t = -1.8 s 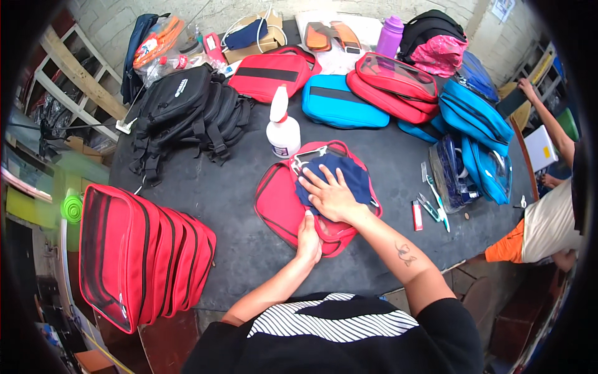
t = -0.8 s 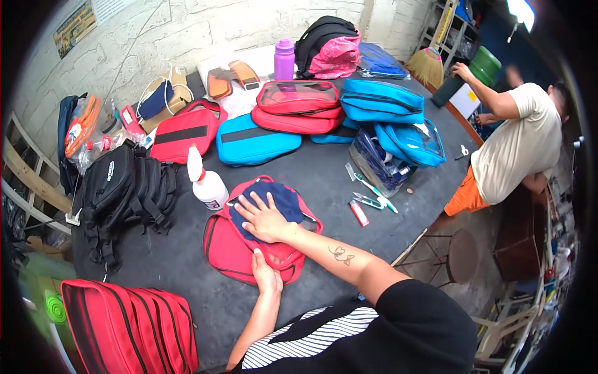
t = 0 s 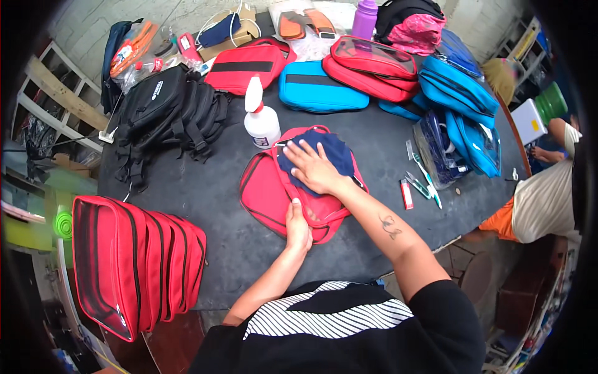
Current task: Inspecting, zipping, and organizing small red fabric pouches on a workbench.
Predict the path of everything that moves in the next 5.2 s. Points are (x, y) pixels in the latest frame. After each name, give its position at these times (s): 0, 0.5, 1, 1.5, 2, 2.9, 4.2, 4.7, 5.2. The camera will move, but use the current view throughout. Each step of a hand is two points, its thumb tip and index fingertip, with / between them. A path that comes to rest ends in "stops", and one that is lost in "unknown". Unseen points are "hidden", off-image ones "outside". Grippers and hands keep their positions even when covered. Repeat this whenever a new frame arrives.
red zippered pouch with clear window: (303, 185) (300, 185) (299, 185) (312, 183) (318, 178) (324, 189) (318, 189) (322, 189) (322, 184)
navy blue cloth: (318, 161) (345, 199) (336, 178) (393, 161) (409, 158) stops
small green thread snips: (418, 185) (418, 185) (418, 185) (416, 185) (414, 185) (372, 135) (350, 129) (348, 132) (346, 134)
left hand: (292, 199)/(300, 202) (292, 200)/(302, 194) (291, 197)/(300, 203) (277, 155)/(279, 154) (278, 139)/(290, 137) (299, 133)/(318, 132) (323, 126)/(318, 114) (337, 132)/(326, 115) (319, 128)/(311, 117)
right hand: (294, 171)/(287, 150) (321, 206)/(319, 187) (313, 183)/(308, 169) (406, 157)/(408, 140) (415, 190)/(418, 182) (354, 138)/(359, 122) (339, 133)/(358, 131) (361, 126)/(372, 139) (342, 140)/(350, 130)

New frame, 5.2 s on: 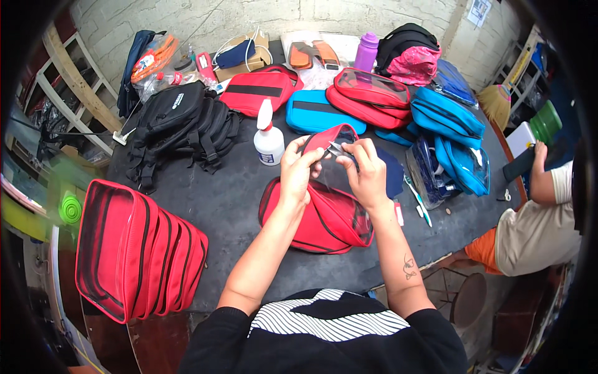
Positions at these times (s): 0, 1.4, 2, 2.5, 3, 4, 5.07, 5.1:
left hand: (320, 147)/(314, 138) (307, 143)/(307, 141) (309, 145)/(308, 142) (304, 140)/(309, 147) (306, 142)/(313, 152) (308, 146)/(312, 154) stops
right hand: (339, 158)/(346, 149) (335, 153)/(347, 150) (334, 151)/(346, 148) (346, 157)/(356, 149) (341, 162)/(335, 157) (347, 158)/(343, 154) (342, 161)/(338, 156) (342, 161)/(338, 156)

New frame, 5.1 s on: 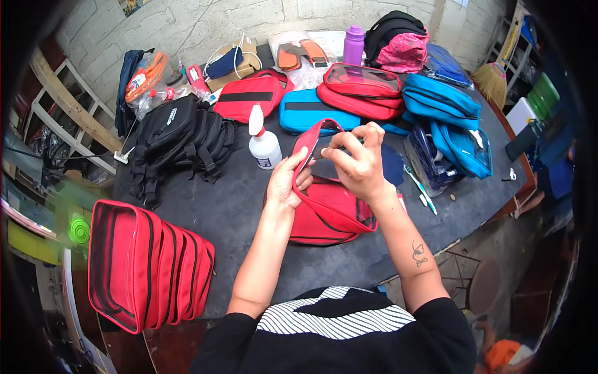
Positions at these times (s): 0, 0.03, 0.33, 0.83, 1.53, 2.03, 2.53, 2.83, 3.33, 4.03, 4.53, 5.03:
red zippered pouch with clear window: (327, 192) (327, 192) (329, 190) (319, 199) (305, 189) (314, 193) (330, 172) (321, 174) (320, 159) (325, 175) (321, 194) (346, 169)
small green thread snips: (329, 154) (329, 154) (349, 144) (382, 170) (420, 205) stops
left hand: (301, 149)/(306, 157) (301, 148)/(306, 157) (289, 147)/(302, 152) (304, 235)/(310, 228) (296, 216)/(307, 174) (315, 210)/(317, 168) (292, 221)/(306, 196) (288, 204)/(298, 193) (336, 211)/(326, 169) (305, 213)/(312, 172) (264, 199)/(259, 187) (322, 181)/(314, 154)
right hand: (334, 158)/(329, 154) (334, 158)/(329, 154) (356, 133)/(351, 130) (403, 200)/(406, 183) (358, 161)/(346, 149) (335, 144)/(336, 142) (380, 122)/(382, 124) (354, 142)/(355, 143) (368, 114)/(370, 114) (374, 108)/(375, 112) (332, 168)/(336, 167) (357, 135)/(358, 136)

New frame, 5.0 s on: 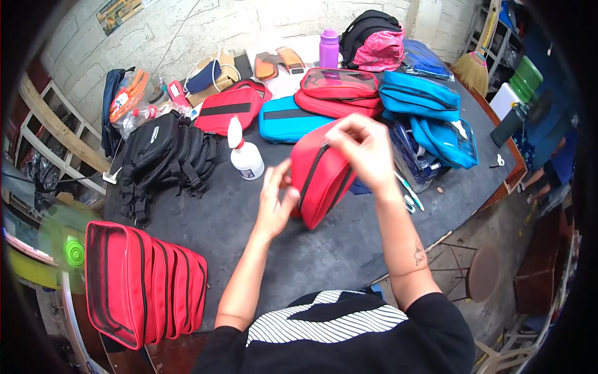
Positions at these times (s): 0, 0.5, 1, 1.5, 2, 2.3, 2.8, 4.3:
red zippered pouch with clear window: (324, 174) (301, 191) (308, 196) (320, 179) (298, 198) (291, 197) (293, 177) (296, 180)
left hand: (302, 187)/(293, 161) (273, 182)/(274, 165) (268, 211)/(273, 202) (341, 230)/(341, 208) (231, 188)/(227, 171) (221, 199)/(231, 181) (273, 194)/(263, 184) (237, 202)/(252, 183)
right hand: (332, 139)/(333, 140) (306, 150)/(306, 151) (339, 138)/(340, 148) (372, 187)/(363, 169) (335, 155)/(324, 137) (354, 148)/(315, 152) (318, 178)/(318, 161) (374, 153)/(344, 147)

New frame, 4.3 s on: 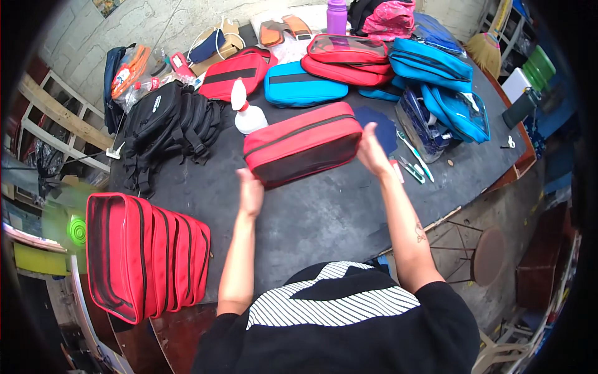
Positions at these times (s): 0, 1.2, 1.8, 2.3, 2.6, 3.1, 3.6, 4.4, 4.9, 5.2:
red zippered pouch with clear window: (303, 144) (299, 124) (300, 131) (301, 129) (306, 135) (311, 139) (308, 142) stops
left hand: (241, 166)/(256, 147) (242, 136)/(246, 121) (237, 149)/(255, 133) (279, 146)/(273, 130) (269, 131)/(269, 127) (235, 158)/(234, 136) (256, 166)/(246, 151) (257, 147)/(253, 133) (285, 153)/(280, 152) (283, 174)/(236, 140)
right hand: (384, 118)/(352, 112) (361, 132)/(357, 107) (377, 101)/(348, 98) (331, 121)/(335, 106) (333, 130)/(337, 130) (381, 121)/(373, 106) (372, 129)/(356, 126) (346, 116)/(349, 100) (337, 119)/(352, 115) (375, 117)/(373, 107)

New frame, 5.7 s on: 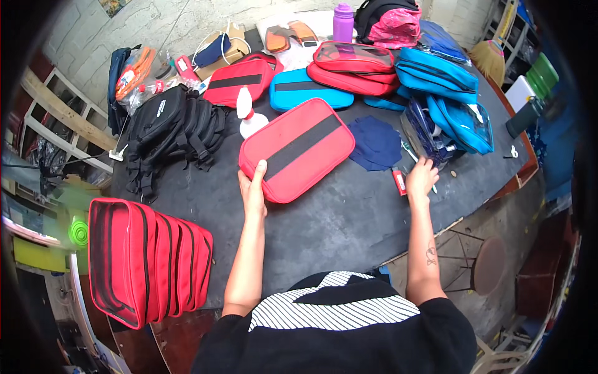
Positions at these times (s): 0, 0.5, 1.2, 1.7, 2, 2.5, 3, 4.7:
red zippered pouch with clear window: (297, 150) (297, 154) (300, 154) (286, 153) (286, 151) (293, 161) stops
white and teal toothbrush: (417, 163) (393, 136) (332, 148) (364, 150) (392, 151) (396, 164) stops
left hand: (260, 161)/(251, 158) (262, 170)/(251, 161) (265, 173)/(249, 157) (249, 177)/(238, 159) (266, 196)/(243, 165) (244, 214)/(246, 186) (241, 214)/(243, 192) outside
right hand: (415, 169)/(421, 158) (392, 146)/(393, 134) (349, 153)/(343, 142) (377, 166)/(375, 152) (392, 156)/(393, 146) (408, 340)/outside (339, 354)/outside outside

